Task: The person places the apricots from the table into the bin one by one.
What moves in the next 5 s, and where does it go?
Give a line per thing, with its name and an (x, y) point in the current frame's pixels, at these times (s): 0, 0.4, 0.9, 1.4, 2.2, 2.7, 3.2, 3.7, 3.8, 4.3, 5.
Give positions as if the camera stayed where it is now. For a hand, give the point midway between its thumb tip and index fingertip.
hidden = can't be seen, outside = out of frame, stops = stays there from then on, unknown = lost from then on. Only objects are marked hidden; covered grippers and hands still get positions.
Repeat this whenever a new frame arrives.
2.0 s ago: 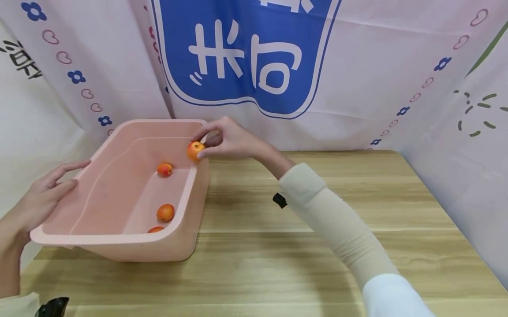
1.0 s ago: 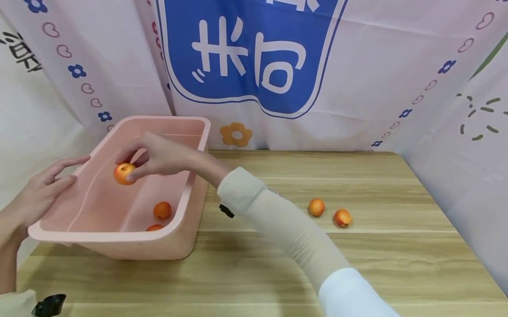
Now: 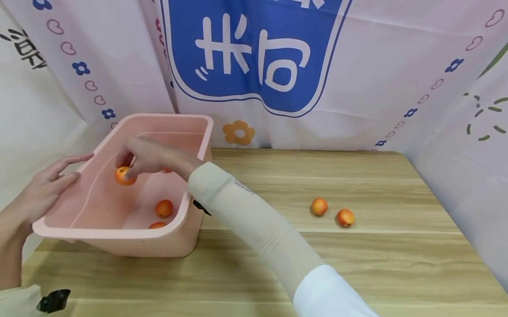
orange-red apricot: (125, 176) (137, 176) (149, 178) (154, 178) (147, 199) stops
right hand: (113, 175) (123, 178) (135, 180) (138, 179) (142, 165) (182, 157) (239, 157) (273, 171) (279, 175) (306, 187) (312, 206)

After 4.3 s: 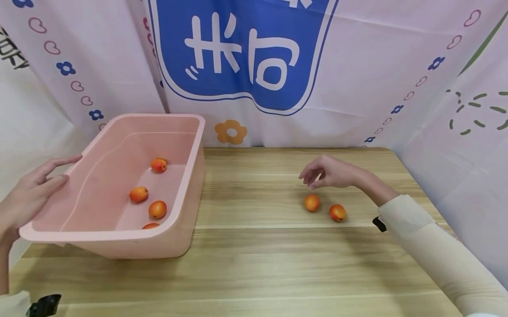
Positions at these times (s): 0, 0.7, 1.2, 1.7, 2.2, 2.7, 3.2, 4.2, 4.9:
orange-red apricot: (312, 203) (312, 203) (311, 198) (305, 196) (297, 186) (289, 182) (285, 171) (256, 160) (235, 155)
right hand: (298, 185) (304, 203) (300, 200) (295, 198) (287, 189) (280, 184) (275, 171) (247, 163) (226, 155)

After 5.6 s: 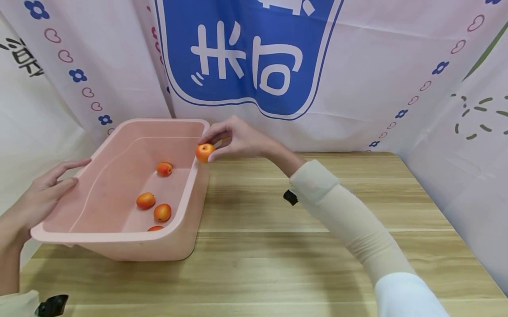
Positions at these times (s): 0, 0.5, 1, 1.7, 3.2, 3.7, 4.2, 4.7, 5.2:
orange-red apricot: (206, 153) (179, 156) (155, 165) (134, 172) (148, 180) (150, 179) (185, 168) stops
right hand: (197, 152) (170, 156) (146, 164) (123, 172) (135, 182) (137, 180) (138, 175) (144, 177) (178, 177)

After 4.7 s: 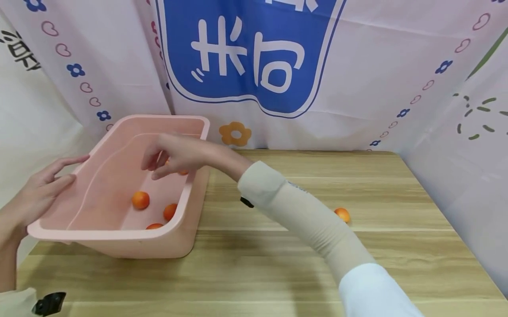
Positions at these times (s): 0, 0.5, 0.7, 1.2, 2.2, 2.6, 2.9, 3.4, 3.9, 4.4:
orange-red apricot: (341, 216) (341, 216) (341, 216) (341, 216) (341, 216) (340, 216) (336, 213) (325, 203) (313, 192) (303, 182)
right hand: (143, 175) (177, 175) (199, 176) (250, 178) (322, 206) (330, 216) (326, 215) (314, 205) (302, 193) (293, 183)

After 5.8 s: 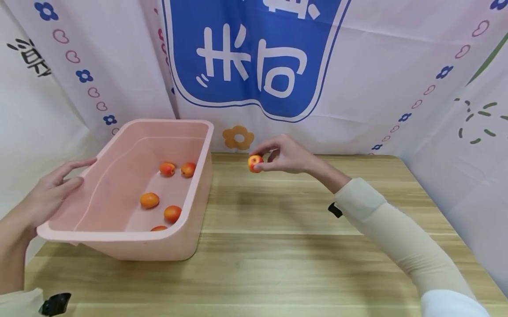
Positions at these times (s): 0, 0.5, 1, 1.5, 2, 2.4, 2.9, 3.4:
orange-red apricot: (256, 164) (229, 156) (201, 154) (173, 160) (152, 164) (139, 163) (133, 166) hidden
right hand: (247, 165) (221, 155) (193, 151) (165, 157) (142, 161) (129, 161) (121, 166) unknown

